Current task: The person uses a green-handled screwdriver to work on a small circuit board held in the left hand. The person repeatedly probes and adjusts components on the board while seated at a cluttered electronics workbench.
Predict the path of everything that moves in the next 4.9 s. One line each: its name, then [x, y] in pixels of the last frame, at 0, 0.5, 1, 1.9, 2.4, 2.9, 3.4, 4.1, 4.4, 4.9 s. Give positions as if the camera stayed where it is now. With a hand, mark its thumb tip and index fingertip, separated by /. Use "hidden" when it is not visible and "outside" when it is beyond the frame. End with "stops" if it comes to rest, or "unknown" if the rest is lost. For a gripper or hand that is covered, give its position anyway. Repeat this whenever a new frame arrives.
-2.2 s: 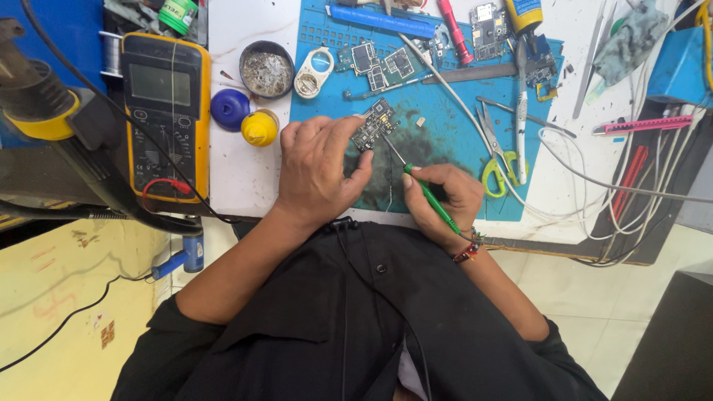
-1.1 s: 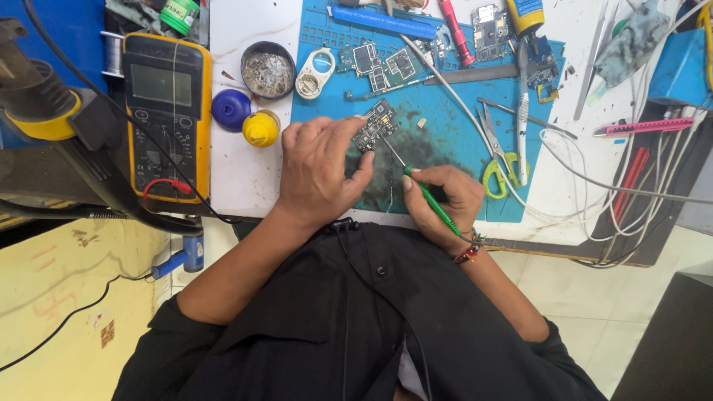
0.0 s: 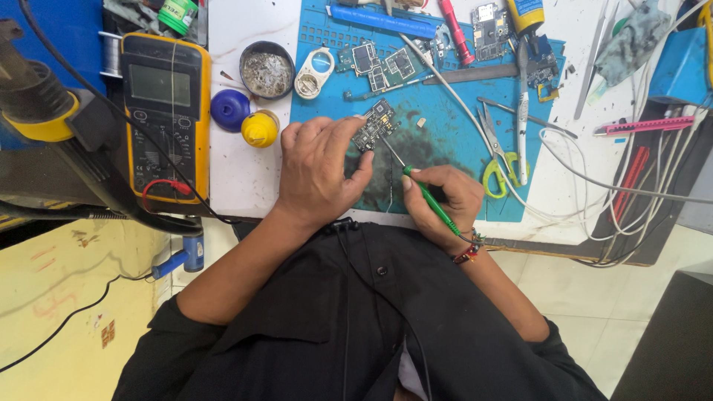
left hand: [368, 155]/[361, 121] [368, 155]/[361, 121] [369, 156]/[361, 122] [369, 157]/[361, 123] [354, 141]/[372, 110] [363, 142]/[363, 110] stops

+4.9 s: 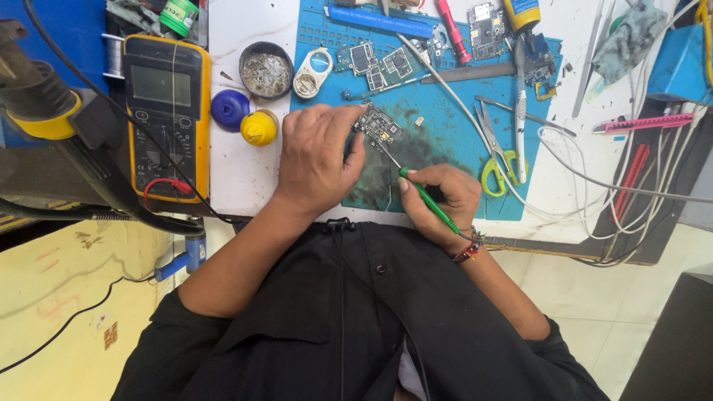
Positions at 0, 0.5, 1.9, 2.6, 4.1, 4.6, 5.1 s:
green-handled screwdriver: [418, 186] [419, 185] [425, 185] [439, 177] [418, 175] stops
left hand: [361, 138]/[362, 108] [361, 138]/[362, 108] [361, 141]/[362, 109] [374, 160]/[390, 111] [371, 161]/[361, 125] stops
right hand: [407, 179]/[413, 176] [406, 178]/[413, 175] [412, 176]/[419, 170] [430, 171]/[439, 164] [406, 168]/[412, 165] stops

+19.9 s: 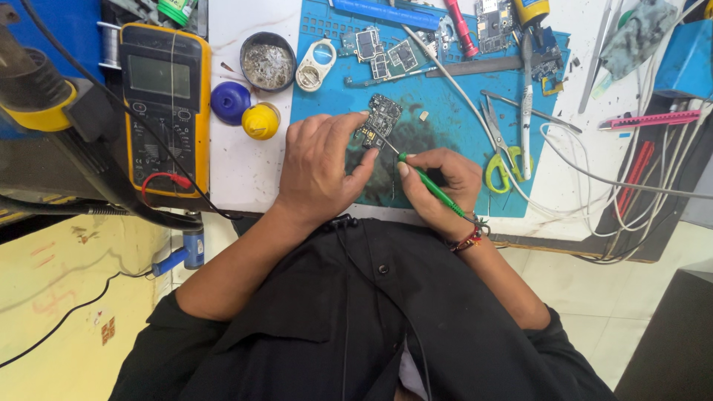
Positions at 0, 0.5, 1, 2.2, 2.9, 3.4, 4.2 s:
green-handled screwdriver: [419, 172] [417, 173] [420, 172] [421, 176] [421, 173] [420, 175] [442, 168]
right hand: [406, 165]/[411, 162] [405, 166]/[410, 162] [407, 166]/[412, 163] [409, 168]/[416, 167] [409, 167]/[414, 165] [407, 167]/[413, 165] [433, 159]/[441, 154]

